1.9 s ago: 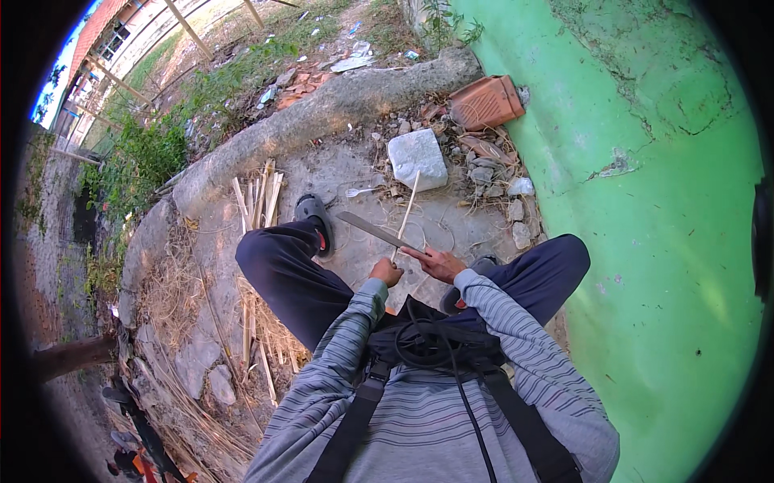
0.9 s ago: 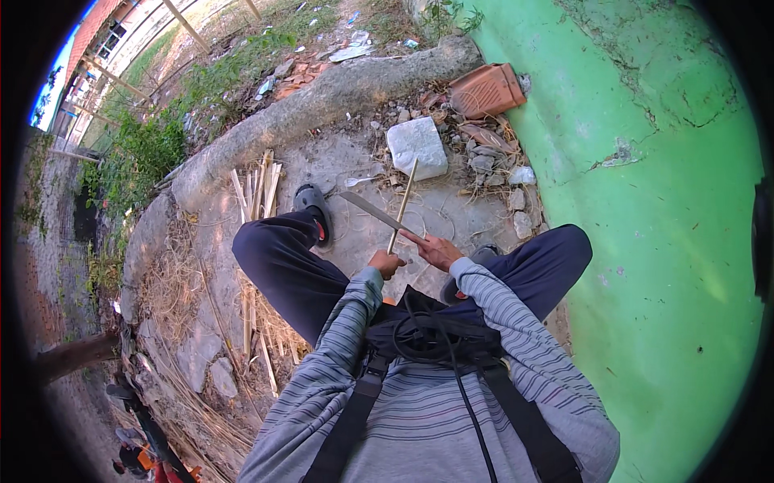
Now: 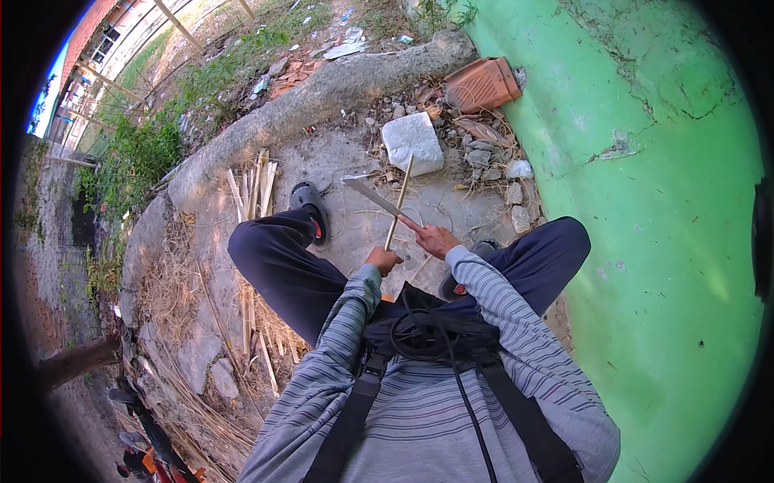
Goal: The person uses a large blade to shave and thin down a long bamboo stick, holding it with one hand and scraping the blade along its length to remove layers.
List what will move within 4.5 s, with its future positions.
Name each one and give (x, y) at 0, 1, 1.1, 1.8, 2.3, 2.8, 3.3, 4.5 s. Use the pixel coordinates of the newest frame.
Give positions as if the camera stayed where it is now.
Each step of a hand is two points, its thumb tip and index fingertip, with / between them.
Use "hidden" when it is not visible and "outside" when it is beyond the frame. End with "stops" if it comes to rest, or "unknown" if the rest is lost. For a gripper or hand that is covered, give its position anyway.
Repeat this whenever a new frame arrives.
long machete blade: (383, 203) (380, 221) (379, 224) (383, 216) (387, 215) (384, 224) stops
right hand: (418, 238)/(404, 216) (417, 250)/(428, 246) stops

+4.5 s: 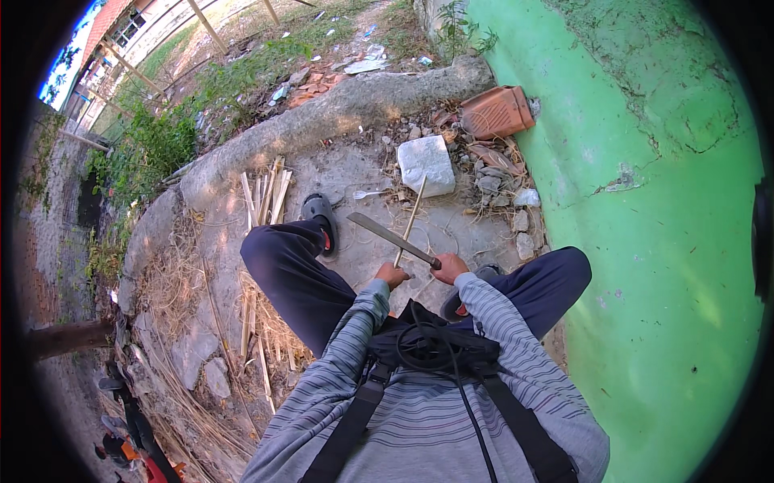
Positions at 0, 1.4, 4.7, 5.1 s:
long machete blade: (394, 239) (394, 239) (402, 233) (411, 230)
left hand: (411, 275)/(399, 277) (411, 277)/(400, 278) (226, 207)/(224, 152) (415, 280)/(390, 269)

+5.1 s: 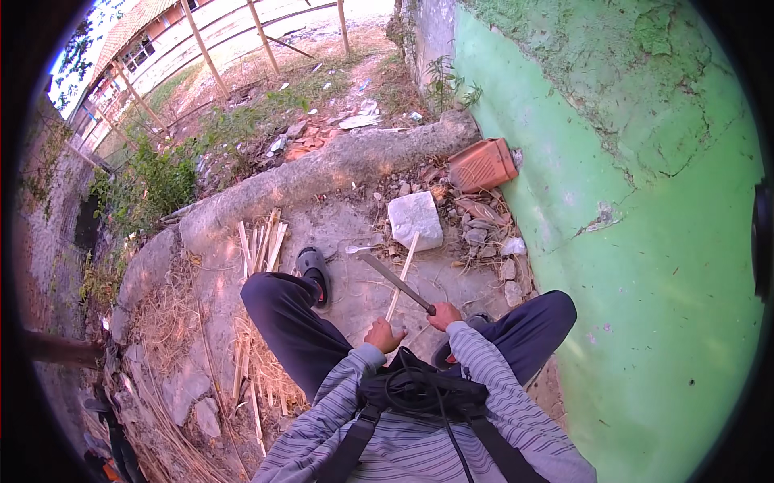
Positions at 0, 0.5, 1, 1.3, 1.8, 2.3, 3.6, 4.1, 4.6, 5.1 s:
long machete blade: (398, 283) (388, 279) (388, 276) (397, 262) (395, 244) (381, 244) (400, 139) (433, 118) (380, 167) (357, 208)
long thin bamboo stick: (397, 296) (397, 299) (395, 298) (397, 303) (385, 298) (376, 298) (369, 292) (349, 235) (385, 229) (378, 235)
left hand: (403, 330)/(378, 320) (396, 317)/(391, 327) (391, 325)/(388, 335) (390, 329)/(386, 339) (377, 329)/(374, 339) (366, 341)/(362, 352) (347, 355)/(346, 362) (347, 236)/(350, 253) (384, 219)/(385, 238) (388, 230)/(381, 237)
right hand: (428, 316)/(431, 313) (422, 313)/(425, 310) (423, 308)/(427, 306) (427, 301)/(432, 298) (427, 282)/(431, 278) (425, 273)/(429, 267) (441, 177)/(452, 176) (428, 180)/(436, 196) (413, 207)/(432, 209) (402, 232)/(419, 223)

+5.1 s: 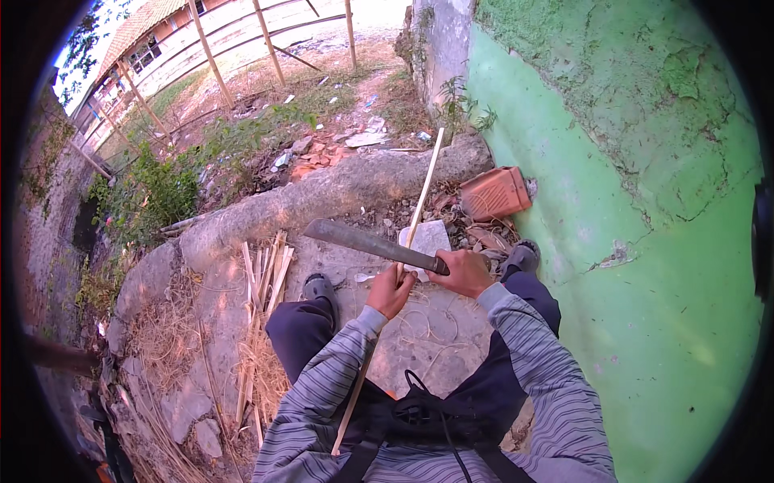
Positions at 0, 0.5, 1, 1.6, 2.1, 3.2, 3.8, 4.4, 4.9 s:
long machete blade: (380, 248) (375, 255) (388, 231) (394, 222) (397, 217) (388, 229) (376, 253) stops
long thin bamboo stick: (398, 273) (399, 275) (404, 273) (400, 273) (400, 283) (395, 274) (395, 284) stops
left hand: (411, 271)/(403, 277) (412, 275)/(400, 280) (416, 276)/(406, 278) (409, 279)/(400, 274) (413, 287)/(403, 289) (406, 282)/(398, 281) (408, 285)/(398, 286) (413, 287)/(407, 288) (413, 282)/(400, 287)
right hand: (427, 274)/(442, 264) (421, 276)/(439, 265) (427, 261)/(447, 257) (432, 253)/(448, 253) (436, 249)/(450, 250) (427, 260)/(443, 259) (424, 272)/(438, 270) stops

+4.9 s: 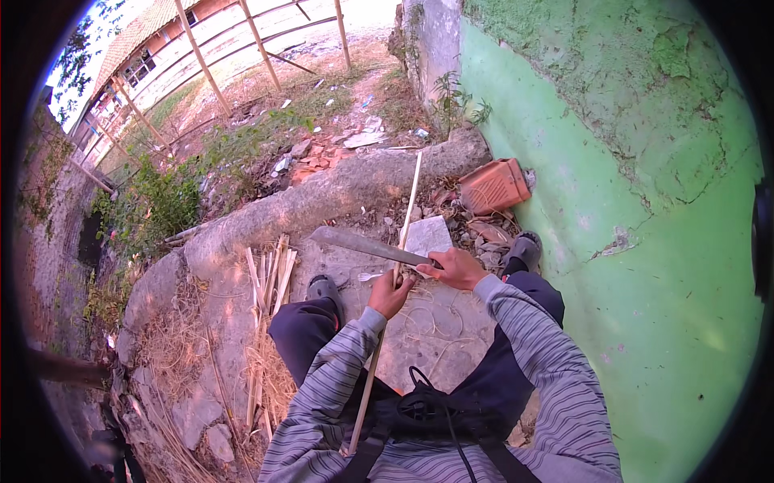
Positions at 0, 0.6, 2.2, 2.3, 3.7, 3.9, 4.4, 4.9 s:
long machete blade: (379, 249) (381, 249) (377, 257) (380, 253) (400, 225) (406, 214) (399, 212) (404, 201)
left hand: (414, 278)/(402, 284) (413, 278)/(403, 279) (411, 285)/(400, 277) (412, 285)/(402, 278) (419, 294)/(408, 290) (417, 295)/(406, 291) (408, 318)/(394, 317) (392, 337)/(373, 338)
right hand: (421, 270)/(434, 265) (422, 269)/(436, 265) (438, 276)/(439, 267) (439, 274)/(440, 264) (453, 254)/(455, 246) (455, 250)/(458, 239) (450, 248)/(452, 239) (450, 246)/(450, 235)

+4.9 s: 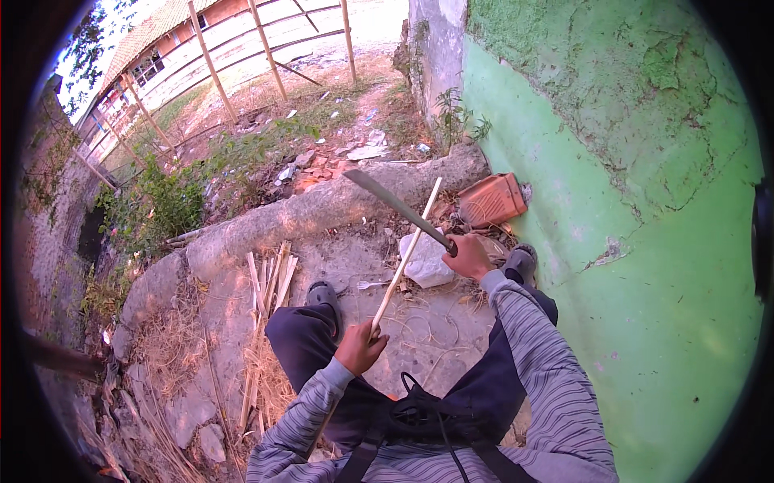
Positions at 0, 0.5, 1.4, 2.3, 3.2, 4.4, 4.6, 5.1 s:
long machete blade: (403, 210) (380, 240) (373, 256) (402, 213) (390, 249) (383, 256) (396, 226) (419, 210)
long thin bamboo stick: (388, 296) (383, 280) (396, 278) (397, 288) stops
left hand: (389, 338)/(370, 338) (405, 285)/(389, 294) (410, 285)/(390, 291) (412, 297)/(392, 301) (406, 300)/(394, 305) (413, 289)/(395, 303) (404, 283)/(394, 302) (407, 280)/(397, 301)
right hand: (445, 254)/(446, 243) (427, 275)/(429, 265) (424, 284)/(425, 275) (439, 258)/(440, 249) (442, 275)/(443, 267) (438, 275)/(438, 266) (444, 259)/(445, 250) (447, 259)/(452, 252)

